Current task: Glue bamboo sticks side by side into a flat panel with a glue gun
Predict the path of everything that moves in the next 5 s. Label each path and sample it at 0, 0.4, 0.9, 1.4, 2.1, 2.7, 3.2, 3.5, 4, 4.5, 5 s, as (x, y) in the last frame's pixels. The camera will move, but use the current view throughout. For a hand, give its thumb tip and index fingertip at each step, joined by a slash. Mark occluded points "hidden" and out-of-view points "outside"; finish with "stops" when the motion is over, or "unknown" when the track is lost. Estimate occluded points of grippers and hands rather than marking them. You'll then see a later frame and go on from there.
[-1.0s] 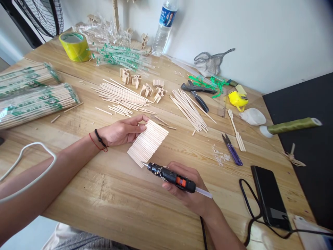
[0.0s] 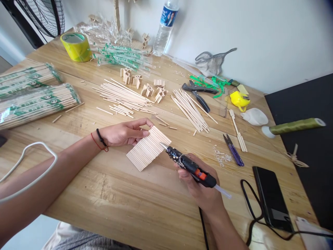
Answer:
black hot glue gun: (190, 167) (172, 176) (186, 170) (187, 170) (200, 164) (196, 158) (195, 159) (193, 162) (194, 159) (199, 159) (204, 159)
flat bamboo stick panel: (149, 148) (149, 147) (149, 147) (149, 147) (146, 150) (129, 142) (115, 170) (112, 166) (112, 166) (112, 166) (122, 158)
left hand: (152, 135)/(152, 130) (152, 136)/(152, 129) (152, 135)/(152, 130) (152, 136)/(152, 129) (152, 136)/(153, 132) (146, 131)/(153, 137) (130, 160)/(135, 161) (112, 108)/(115, 111) (108, 101)/(108, 95) (110, 102)/(103, 108) (139, 159)/(131, 147)
right hand: (177, 168)/(180, 172) (162, 180)/(167, 180) (172, 171)/(176, 175) (171, 170)/(177, 173) (186, 160)/(185, 164) (188, 155)/(185, 165) (191, 156)/(192, 169) (188, 159)/(188, 171) (189, 158)/(193, 171) (196, 158)/(197, 170) (201, 157)/(201, 169)

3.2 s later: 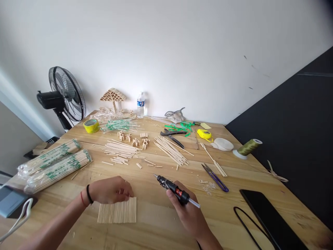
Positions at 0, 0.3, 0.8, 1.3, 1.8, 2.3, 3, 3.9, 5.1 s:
black hot glue gun: (173, 190) (171, 192) (171, 190) (173, 189) (175, 188) (174, 185) (179, 198) (175, 215) (177, 215)
flat bamboo stick panel: (118, 210) (115, 207) (115, 207) (115, 207) (123, 200) (129, 188) (137, 178) (143, 188) (144, 188)
left hand: (129, 200)/(133, 202) (115, 160)/(117, 162) (113, 155)/(113, 150) (114, 157)/(110, 161) (136, 199)/(130, 190) (136, 195)/(136, 179) (141, 181)/(145, 174) (142, 195)/(144, 188) (143, 196)/(146, 187)
right hand: (167, 187)/(175, 200) (165, 190)/(172, 202) (166, 189)/(174, 201) (169, 187)/(176, 199) (171, 186)/(178, 198) (170, 185)/(172, 193) (167, 199)/(172, 207) (161, 214)/(168, 222) (161, 213)/(171, 226)

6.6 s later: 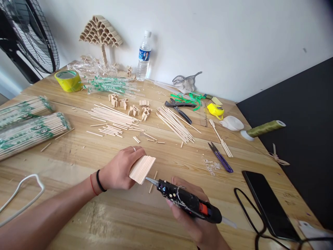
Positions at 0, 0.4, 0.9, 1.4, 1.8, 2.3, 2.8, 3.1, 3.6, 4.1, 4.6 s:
black hot glue gun: (188, 201) (189, 199) (191, 197) (192, 195) (192, 193) (193, 191) (194, 189) (187, 182) (164, 183) (194, 186) (190, 194)
flat bamboo stick panel: (142, 169) (142, 169) (142, 169) (142, 169) (142, 170) (142, 170) (142, 170) (142, 169) (136, 159) (147, 174) (149, 179)
short bamboo stick: (153, 180) (153, 180) (153, 180) (153, 180) (153, 180) (153, 180) (153, 180) (153, 180) (152, 186) (165, 180) (162, 184)
left hand: (138, 175)/(143, 167) (137, 176)/(143, 167) (136, 176)/(142, 167) (136, 177)/(143, 167) (135, 177)/(143, 168) (134, 177)/(143, 167) (133, 178)/(142, 167) (135, 177)/(142, 167) (132, 167)/(136, 158) (141, 178)/(145, 170) (148, 182)/(147, 174)
right hand: (167, 196)/(177, 210) (168, 196)/(175, 208) (170, 191)/(174, 202) (171, 189)/(176, 202) (172, 187)/(174, 197) (173, 184)/(176, 196) (173, 182)/(181, 198) (169, 177)/(176, 189) (151, 193)/(159, 179) (162, 190)/(172, 168) (155, 199)/(169, 173)

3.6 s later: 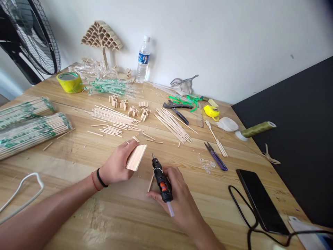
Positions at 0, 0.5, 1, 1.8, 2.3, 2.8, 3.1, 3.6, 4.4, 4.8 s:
black hot glue gun: (162, 181) (190, 182) (186, 189) (182, 191) (187, 183) stops
flat bamboo stick panel: (135, 158) (147, 172) (149, 177) stops
short bamboo stick: (150, 183) (164, 177) (161, 180) (159, 179) (162, 175) stops
left hand: (131, 165)/(135, 157) (141, 176)/(144, 168) (147, 180)/(146, 172) (145, 178)/(144, 169) (151, 185)/(158, 160) (154, 186)/(160, 160) (153, 186)/(160, 161) (153, 187)/(159, 161) (157, 187)/(157, 160) (157, 190)/(159, 161)
right hand: (149, 190)/(157, 177) (160, 186)/(169, 166) (153, 195)/(167, 170) (154, 192)/(166, 176) (158, 187)/(170, 172) (159, 186)/(167, 169) (159, 186)/(168, 171) (158, 186)/(168, 171) (160, 185)/(168, 170) (159, 188)/(166, 167)

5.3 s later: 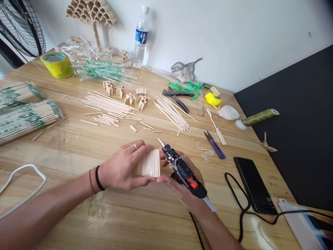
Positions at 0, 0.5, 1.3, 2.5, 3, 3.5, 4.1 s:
black hot glue gun: (183, 172) (198, 165) (198, 160) (194, 160) (175, 158) (166, 165) (164, 164)
left hand: (154, 179)/(156, 152) (153, 175)/(153, 150) (146, 153)/(146, 143) (144, 147)/(130, 159) (152, 173)/(153, 155) (150, 173)/(153, 158) (151, 173)/(153, 160)
right hand: (156, 176)/(163, 153) (175, 163)/(175, 159) (178, 156)/(176, 157) (176, 157)/(175, 163) (161, 164)/(162, 157) (156, 176)/(158, 161) (154, 173)/(158, 162)

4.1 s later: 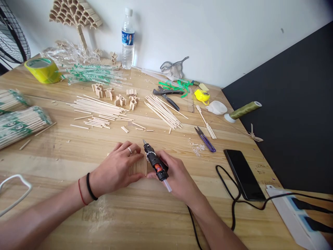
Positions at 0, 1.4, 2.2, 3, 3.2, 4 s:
black hot glue gun: (156, 162) (161, 158) (152, 154) (179, 141) (181, 142) (183, 146)
left hand: (144, 173)/(146, 159) (144, 174)/(145, 159) (141, 165)/(143, 163) (145, 178)/(146, 156) (143, 184)/(146, 155) (140, 178)/(145, 157)
right hand: (147, 173)/(150, 161) (152, 163)/(154, 160) (155, 163)/(155, 153) (179, 143)/(166, 144) (182, 143)/(168, 146) (181, 143)/(170, 153)

